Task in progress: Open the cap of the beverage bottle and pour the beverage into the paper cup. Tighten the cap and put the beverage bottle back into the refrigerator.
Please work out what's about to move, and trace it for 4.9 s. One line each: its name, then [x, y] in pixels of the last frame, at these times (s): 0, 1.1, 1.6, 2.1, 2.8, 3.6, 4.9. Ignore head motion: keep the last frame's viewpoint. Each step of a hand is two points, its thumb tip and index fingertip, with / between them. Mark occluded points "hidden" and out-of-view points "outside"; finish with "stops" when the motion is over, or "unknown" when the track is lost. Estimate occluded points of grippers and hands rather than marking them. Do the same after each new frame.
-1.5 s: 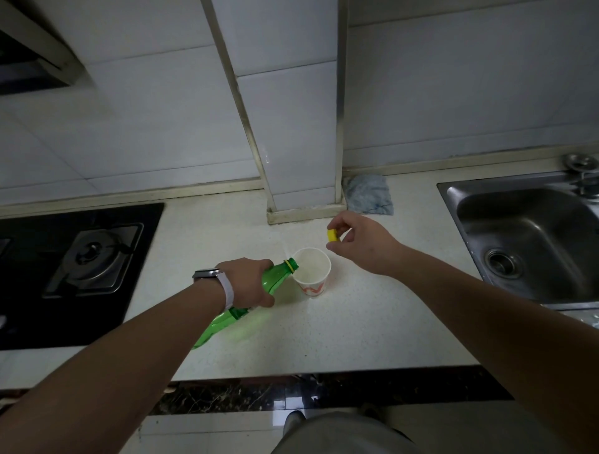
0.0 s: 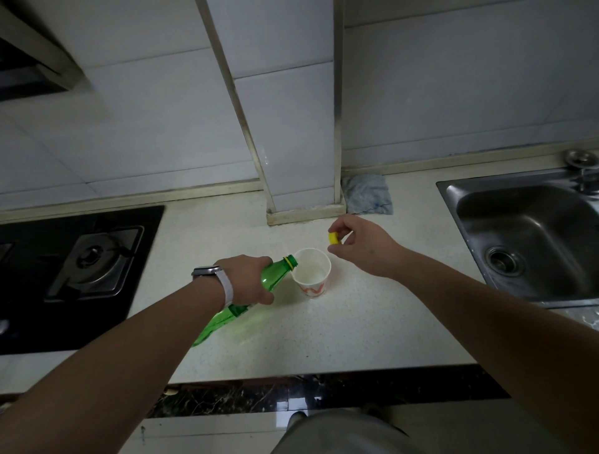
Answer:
green plastic soda bottle: [243, 300] [243, 299] [244, 300] [248, 289] [267, 275] [241, 278] [257, 278]
yellow bottle cap: [333, 239] [333, 238] [334, 243] [335, 246] [294, 224] [247, 230] [267, 229]
left hand: [274, 292]/[270, 255] [273, 292]/[269, 253] [276, 292]/[271, 253] [282, 273]/[272, 234] [292, 269]/[269, 230] [268, 276]/[256, 233] [285, 273]/[272, 228]
right hand: [327, 247]/[329, 232] [327, 246]/[329, 232] [329, 253]/[329, 237] [332, 254]/[327, 240] [295, 232]/[285, 217] [231, 239]/[254, 228] [261, 245]/[260, 212]

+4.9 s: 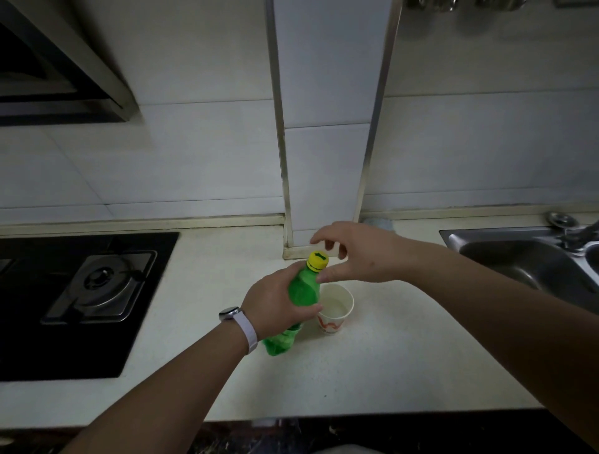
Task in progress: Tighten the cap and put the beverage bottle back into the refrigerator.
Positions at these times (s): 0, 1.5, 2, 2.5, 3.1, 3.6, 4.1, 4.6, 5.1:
green plastic soda bottle: [297, 307] [288, 317] [288, 322] [302, 318] [319, 314] [300, 309] [115, 405] outside hidden
yellow bottle cap: [318, 260] [311, 264] [308, 270] [331, 270] [345, 266] [271, 251] [16, 338] hidden hidden
left hand: [325, 303]/[311, 260] [317, 315]/[307, 267] [315, 321]/[308, 270] [333, 320]/[325, 270] [347, 309]/[330, 262] [313, 295]/[292, 266] [135, 368]/[85, 348] outside unknown
right hand: [314, 274]/[310, 244] [298, 268]/[313, 266] [306, 272]/[294, 264] [316, 273]/[326, 269] [341, 273]/[330, 262] [338, 277]/[318, 244] [222, 334]/[190, 299] outside unknown

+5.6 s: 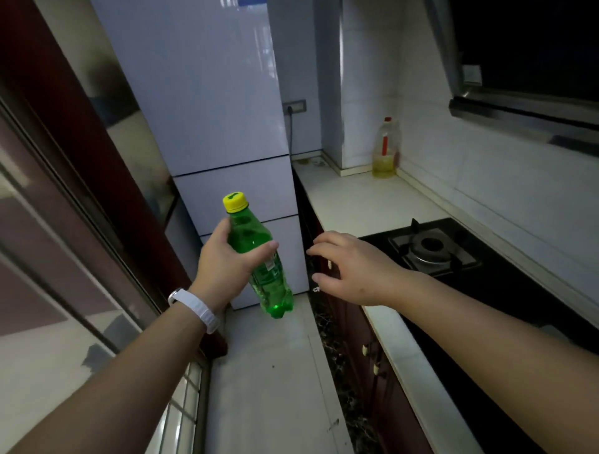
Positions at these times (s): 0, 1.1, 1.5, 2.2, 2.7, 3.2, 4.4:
green plastic soda bottle: [259, 257] [156, 183] [156, 176] [160, 154] [158, 152] [153, 151] [139, 159]
yellow bottle cap: [235, 201] [140, 150] [141, 148] [141, 133] [142, 132] [138, 132] [126, 133]
white upper refrigerator door: [201, 80] [201, 80] [201, 80] [201, 80] [191, 70] [193, 70] [192, 79]
left hand: [277, 243]/[257, 225] [166, 174]/[154, 163] [163, 166]/[152, 157] [165, 146]/[153, 139] [164, 145]/[150, 134] [160, 144]/[145, 134] [147, 148]/[137, 142]
right hand: [313, 274]/[306, 246] [190, 182]/[187, 172] [188, 172]/[186, 164] [170, 145]/[163, 140] [155, 135]/[149, 132] [159, 136]/[151, 129] [155, 146]/[151, 144]

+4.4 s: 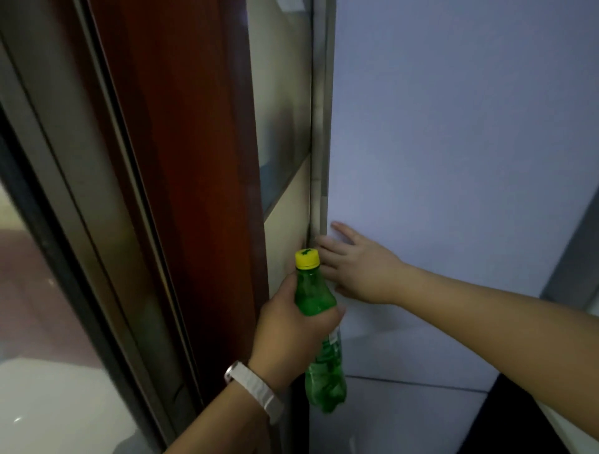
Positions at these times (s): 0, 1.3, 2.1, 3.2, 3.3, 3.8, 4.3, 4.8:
green plastic soda bottle: [320, 333] [435, 405] [566, 422] outside outside outside outside outside
yellow bottle cap: [307, 258] [443, 304] outside outside outside outside outside outside
white upper refrigerator door: [449, 159] outside outside outside outside outside outside outside
left hand: [342, 308]/[325, 286] outside/[519, 418] outside outside outside outside outside outside
right hand: [338, 276]/[325, 262] outside outside outside outside outside outside outside

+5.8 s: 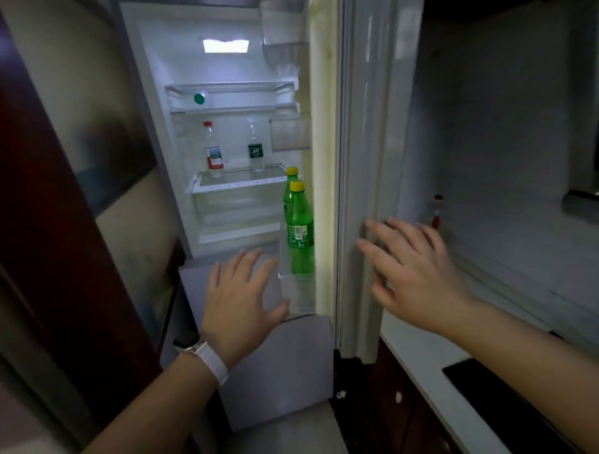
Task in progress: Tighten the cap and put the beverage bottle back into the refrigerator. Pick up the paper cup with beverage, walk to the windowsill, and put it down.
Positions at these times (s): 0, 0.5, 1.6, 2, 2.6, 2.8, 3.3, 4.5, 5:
white upper refrigerator door: [342, 159] [286, 162] [239, 147] [239, 145] [239, 142] [239, 141] [244, 142] stops
left hand: [285, 301]/[272, 264] [231, 309]/[213, 271] [173, 267]/[162, 238] [186, 248]/[174, 228] [190, 239]/[177, 222] [189, 238]/[176, 220] [188, 240]/[176, 222] [344, 263]/[339, 233] outside
right hand: [378, 273]/[365, 242] [297, 274]/[279, 252] [216, 239]/[203, 210] [225, 218]/[208, 196] [226, 208]/[208, 193] [226, 202]/[209, 192] [218, 219]/[213, 199] [370, 264]/[374, 228] outside

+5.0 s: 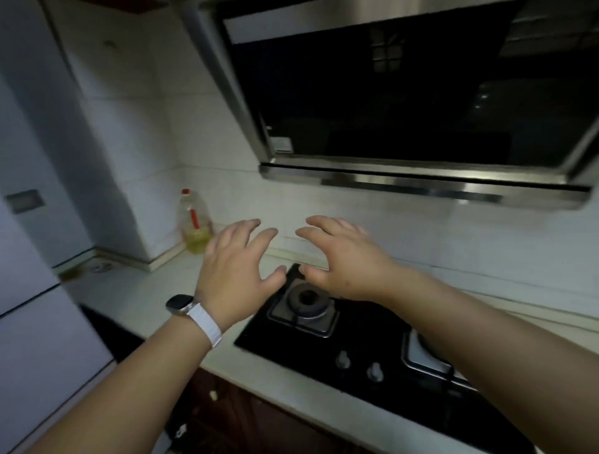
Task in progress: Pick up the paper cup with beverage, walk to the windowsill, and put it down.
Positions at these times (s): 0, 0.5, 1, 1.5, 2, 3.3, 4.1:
left hand: [282, 269]/[272, 236] [457, 291]/[450, 260] [585, 347]/[598, 313] outside unknown
right hand: [300, 265]/[296, 225] [478, 289]/[484, 250] outside outside unknown

